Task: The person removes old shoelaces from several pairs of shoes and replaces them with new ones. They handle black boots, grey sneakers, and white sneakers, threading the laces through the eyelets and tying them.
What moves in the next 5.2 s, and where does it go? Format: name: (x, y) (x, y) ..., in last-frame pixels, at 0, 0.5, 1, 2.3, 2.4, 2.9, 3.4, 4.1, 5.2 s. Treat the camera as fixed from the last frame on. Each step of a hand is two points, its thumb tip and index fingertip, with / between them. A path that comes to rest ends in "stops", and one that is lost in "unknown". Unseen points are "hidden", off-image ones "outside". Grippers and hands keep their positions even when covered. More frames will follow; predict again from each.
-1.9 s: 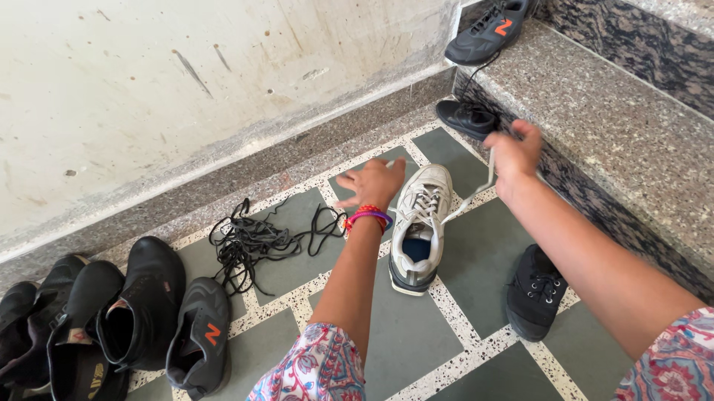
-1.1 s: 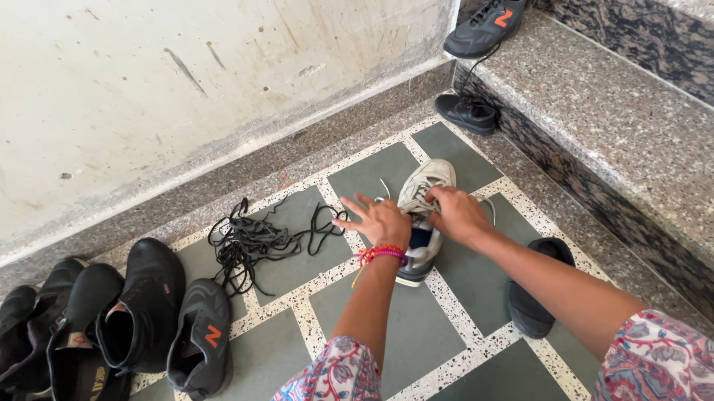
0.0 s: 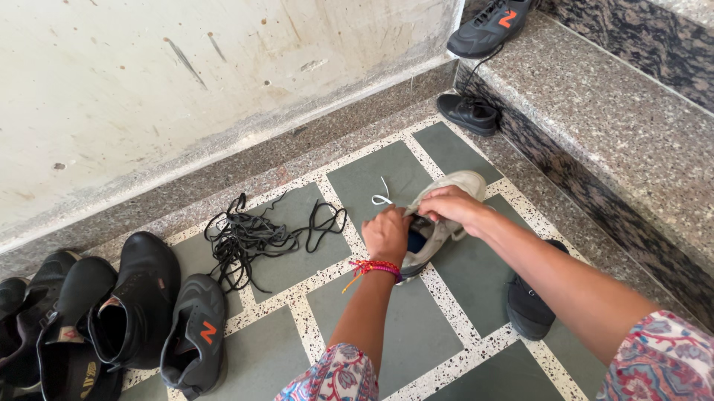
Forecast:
white shoelace: (426, 202) (437, 206) (432, 208) (421, 192) (414, 191) (421, 200) (435, 210) (426, 216) (439, 220)
left hand: (410, 217)/(404, 216) (413, 212)/(406, 211) (401, 217)/(402, 199) (406, 220)/(406, 202) stops
right hand: (421, 209)/(423, 212) (426, 175)/(429, 162) (424, 226)/(439, 221) (419, 153)/(421, 162) (427, 137)/(428, 146) (424, 221)/(432, 214) (440, 202)/(455, 216) (443, 274)/(440, 277) (439, 245)/(451, 240)

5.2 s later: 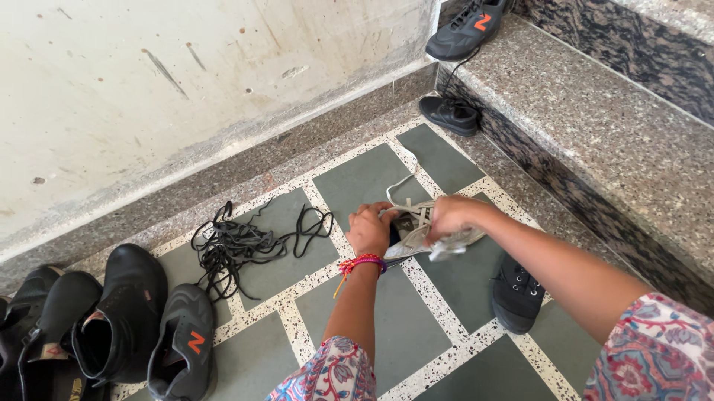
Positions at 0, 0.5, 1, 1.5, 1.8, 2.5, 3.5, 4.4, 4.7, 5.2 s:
white sneaker: (431, 227) (435, 227) (433, 226) (432, 229) (433, 233) (433, 230) (436, 232) (433, 229) (429, 227) (416, 236)
white shoelace: (426, 221) (425, 224) (430, 234) (425, 235) (425, 224) (425, 218) (424, 229) (422, 235) (429, 244) (419, 228)
left hand: (395, 213)/(389, 208) (398, 212)/(391, 207) (394, 205)/(386, 208) (392, 205)/(384, 208) (392, 207)/(384, 207) (392, 207)/(385, 206) (387, 209)/(382, 211) (394, 209)/(386, 207) (399, 205)/(372, 186) (413, 204)/(391, 211)
right hand: (426, 246)/(438, 241) (414, 218)/(422, 211) (413, 222)/(419, 217) (405, 215)/(412, 222) (417, 194)/(408, 207) (415, 172)/(396, 175) (402, 189)/(388, 211) (424, 243)/(415, 226) (407, 234)/(429, 222) (422, 217)/(421, 219)

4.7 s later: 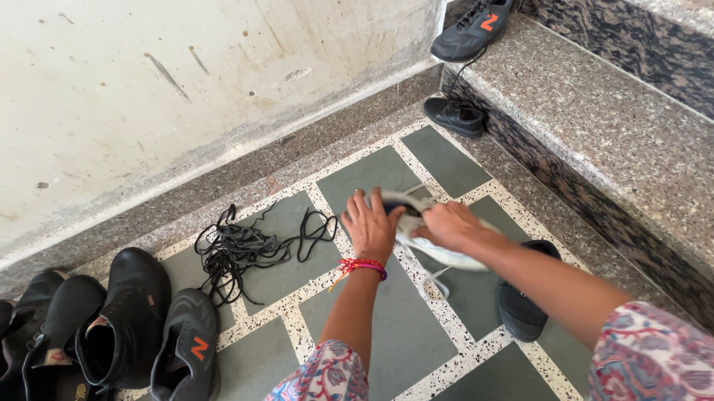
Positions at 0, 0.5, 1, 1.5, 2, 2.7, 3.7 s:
white sneaker: (433, 231) (420, 239) (421, 236) (419, 239) (419, 239) (418, 239) (414, 244)
white shoelace: (433, 247) (423, 231) (424, 229) (423, 233) (423, 235) (424, 233) (430, 238)
left hand: (402, 208)/(376, 188) (417, 207)/(394, 214) (418, 206)/(401, 212) (416, 207)/(396, 214) stops
right hand: (411, 237)/(433, 225) (427, 221)/(425, 222) (432, 199)/(431, 195) (423, 217)/(427, 205) (423, 223)/(425, 218) (443, 213)/(444, 210) (480, 257)/(479, 251)

